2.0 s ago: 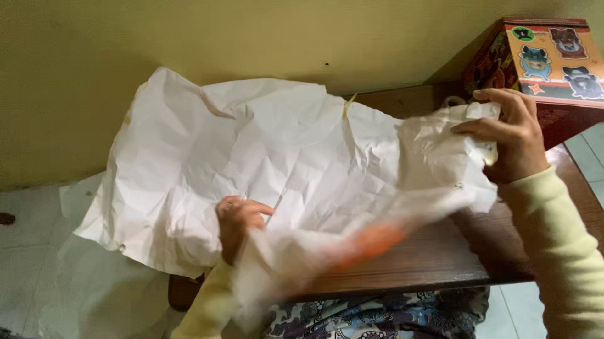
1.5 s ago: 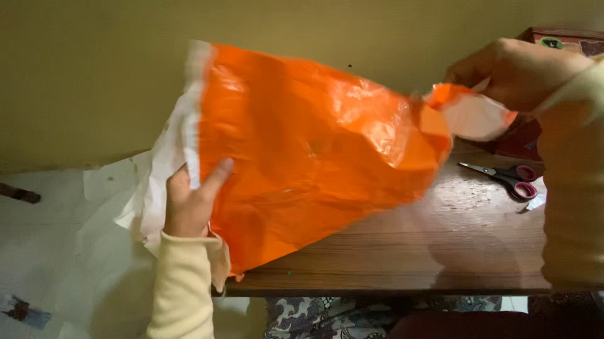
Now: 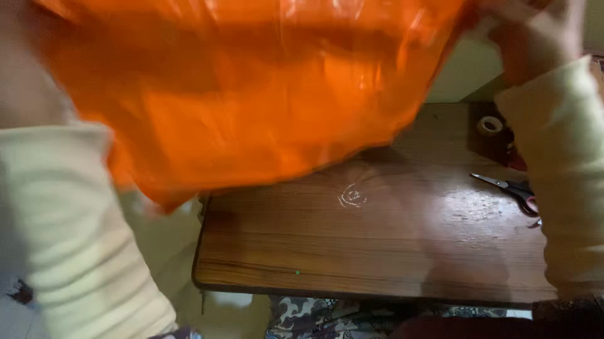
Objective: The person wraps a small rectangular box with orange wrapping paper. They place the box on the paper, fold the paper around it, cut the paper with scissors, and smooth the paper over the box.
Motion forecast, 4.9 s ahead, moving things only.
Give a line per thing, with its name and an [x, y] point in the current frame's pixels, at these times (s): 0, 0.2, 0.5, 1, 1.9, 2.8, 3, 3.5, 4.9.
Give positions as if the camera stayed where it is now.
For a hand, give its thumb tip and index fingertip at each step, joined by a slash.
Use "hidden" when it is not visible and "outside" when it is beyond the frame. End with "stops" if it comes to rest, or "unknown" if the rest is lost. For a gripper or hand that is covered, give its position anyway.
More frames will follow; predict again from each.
orange and white wrapping paper: [255, 89] [181, 64] [283, 166] [295, 173] [290, 167] [294, 159] [297, 158] [295, 158] [303, 160]
right hand: [477, 41]/[483, 1] [505, 34]/[509, 6] [463, 171]/[452, 164] [464, 164]/[454, 153] [451, 160]/[456, 146] [455, 162]/[462, 120] [414, 197]/[427, 151] [406, 210]/[410, 164] [386, 216]/[392, 166]

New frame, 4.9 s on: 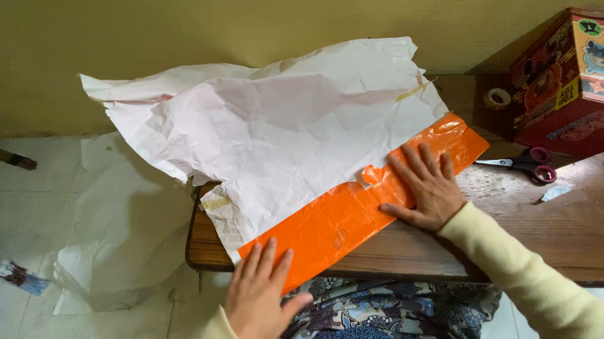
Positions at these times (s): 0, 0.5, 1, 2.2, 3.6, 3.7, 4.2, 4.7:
orange and white wrapping paper: [297, 151] [285, 155] [279, 158] [268, 171] [263, 175] [264, 175] [273, 165] [266, 165]
black and pink scissors: [521, 165] [521, 165] [521, 165] [521, 165] [476, 179] [461, 184] [464, 249] [474, 233]
left hand: [310, 283]/[288, 236] [339, 209]/[345, 174] [343, 195]/[336, 144] [231, 136]/[199, 82] [369, 233]/[362, 187] [378, 204]/[366, 166] [392, 213]/[400, 191] [395, 192]/[390, 176]
right hand: [385, 208]/[391, 156] [405, 161]/[428, 126] [377, 115]/[392, 75] [368, 132]/[395, 94] [481, 201]/[489, 184] [466, 212]/[463, 195] [490, 253]/[421, 271] [505, 246]/[437, 262]

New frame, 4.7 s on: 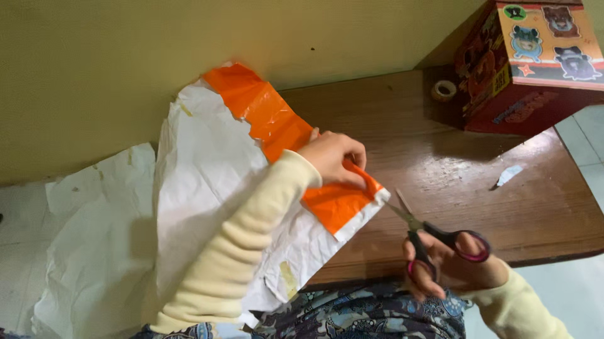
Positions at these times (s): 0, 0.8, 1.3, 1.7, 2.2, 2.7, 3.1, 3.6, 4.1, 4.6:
orange and white wrapping paper: [231, 184] [238, 192] [234, 197] [239, 199] stops
black and pink scissors: [427, 235] [416, 230] [409, 236] [413, 235] [414, 236] [415, 240] [415, 240] [414, 238] [410, 229] [408, 226]
left hand: [363, 193]/[357, 177] [375, 199]/[362, 175] [373, 229]/[362, 225] [376, 232]/[374, 225] [376, 233]/[375, 228] [377, 234]/[378, 223] [382, 231]/[375, 220] [388, 221]/[378, 223] stops
right hand: [467, 235]/[409, 258] [454, 228]/[402, 249] [442, 231]/[398, 254] [444, 232]/[402, 253] [444, 232]/[405, 252] [442, 232]/[407, 252] [440, 239]/[408, 255] [444, 234]/[407, 256] [444, 226]/[402, 249] [435, 219]/[406, 245]

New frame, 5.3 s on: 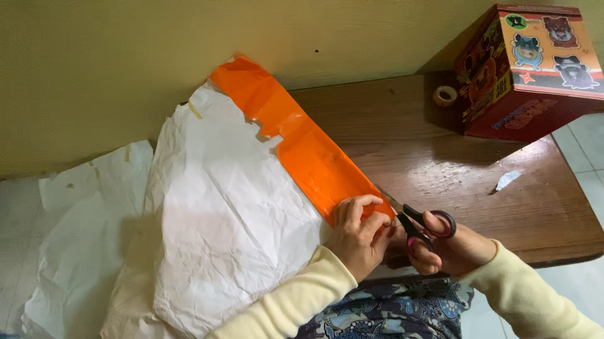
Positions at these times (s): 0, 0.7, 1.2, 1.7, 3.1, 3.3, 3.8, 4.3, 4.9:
black and pink scissors: [411, 219] [403, 216] [399, 206] [394, 198] [396, 196] [387, 183] [395, 194] [388, 192] [382, 184]
left hand: [388, 230]/[385, 223] [388, 226]/[380, 221] [391, 227]/[381, 222] [391, 228]/[383, 224] [392, 232]/[380, 226] [390, 230]/[379, 227] [379, 229]/[368, 225] [379, 229]/[371, 217] [379, 226]/[379, 205]
right hand: [433, 212]/[411, 240] [421, 208]/[406, 237] [416, 201]/[408, 231] [409, 193]/[398, 216] [419, 182]/[382, 200] [408, 173]/[380, 191] [421, 179]/[405, 207] [410, 180]/[393, 205] [398, 177]/[374, 200]

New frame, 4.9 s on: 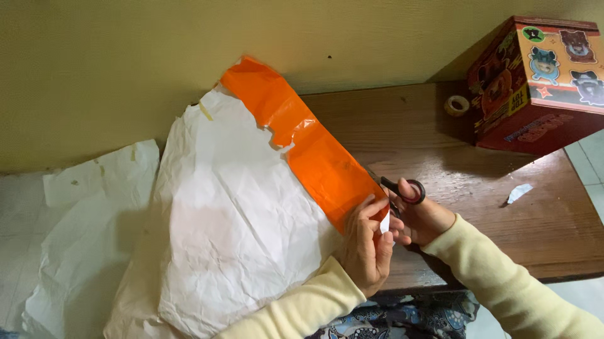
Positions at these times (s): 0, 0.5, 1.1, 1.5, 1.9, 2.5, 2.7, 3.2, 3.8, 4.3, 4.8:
orange and white wrapping paper: [251, 201] [250, 201] [249, 202] [249, 202] [250, 202] [250, 201] [251, 201] [250, 201] [269, 213] [271, 221] [275, 222]
black and pink scissors: [390, 189] [386, 185] [379, 178] [375, 174] [373, 169] [373, 165] [370, 165] [366, 163] [385, 198] [390, 211] [400, 211]
left hand: [388, 231]/[388, 210] [388, 231]/[388, 211] [387, 234]/[385, 209] [388, 236]/[383, 217] [387, 235]/[381, 211] [386, 237]/[381, 212] [385, 238]/[379, 215] [390, 241]/[383, 227] [334, 172]/[342, 152] [346, 175]/[347, 165] [357, 175]/[352, 166]
right hand: [407, 183]/[382, 206] [403, 179]/[386, 205] [396, 172]/[382, 196] [390, 168]/[376, 191] [387, 163]/[376, 186] [383, 160]/[369, 179] [380, 160]/[365, 176] [373, 160]/[363, 174] [402, 210]/[390, 211] [412, 224]/[389, 223] [420, 222]/[376, 213]

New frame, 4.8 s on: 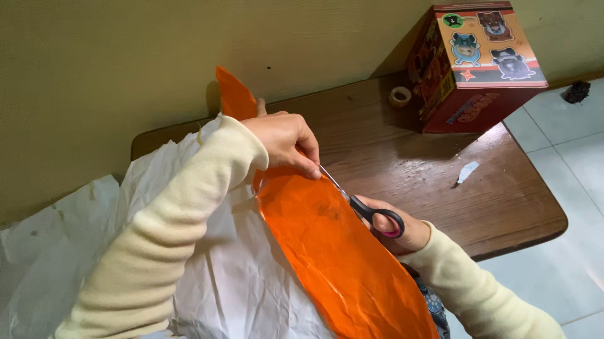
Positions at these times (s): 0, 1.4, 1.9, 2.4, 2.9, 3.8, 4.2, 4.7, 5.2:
orange and white wrapping paper: [241, 235] [240, 237] [219, 226] stops
black and pink scissors: [362, 208] [355, 222] [352, 217] [354, 215] [349, 208] [344, 202] [339, 195] [337, 189] [336, 182]
left hand: [317, 179]/[313, 170] [314, 186]/[311, 166] [358, 244]/[325, 223] [341, 229]/[333, 232] [339, 230]/[331, 234] [339, 231]/[335, 237] [337, 235]/[332, 237] [339, 238]/[332, 239] [338, 243]/[332, 243]
right hand: [380, 217]/[342, 213] [365, 235]/[334, 222] [362, 214]/[355, 230] [364, 208]/[349, 228] [362, 203]/[354, 228] [351, 199]/[346, 217] [346, 194]/[344, 209] [345, 187]/[341, 203] [343, 181]/[342, 198]

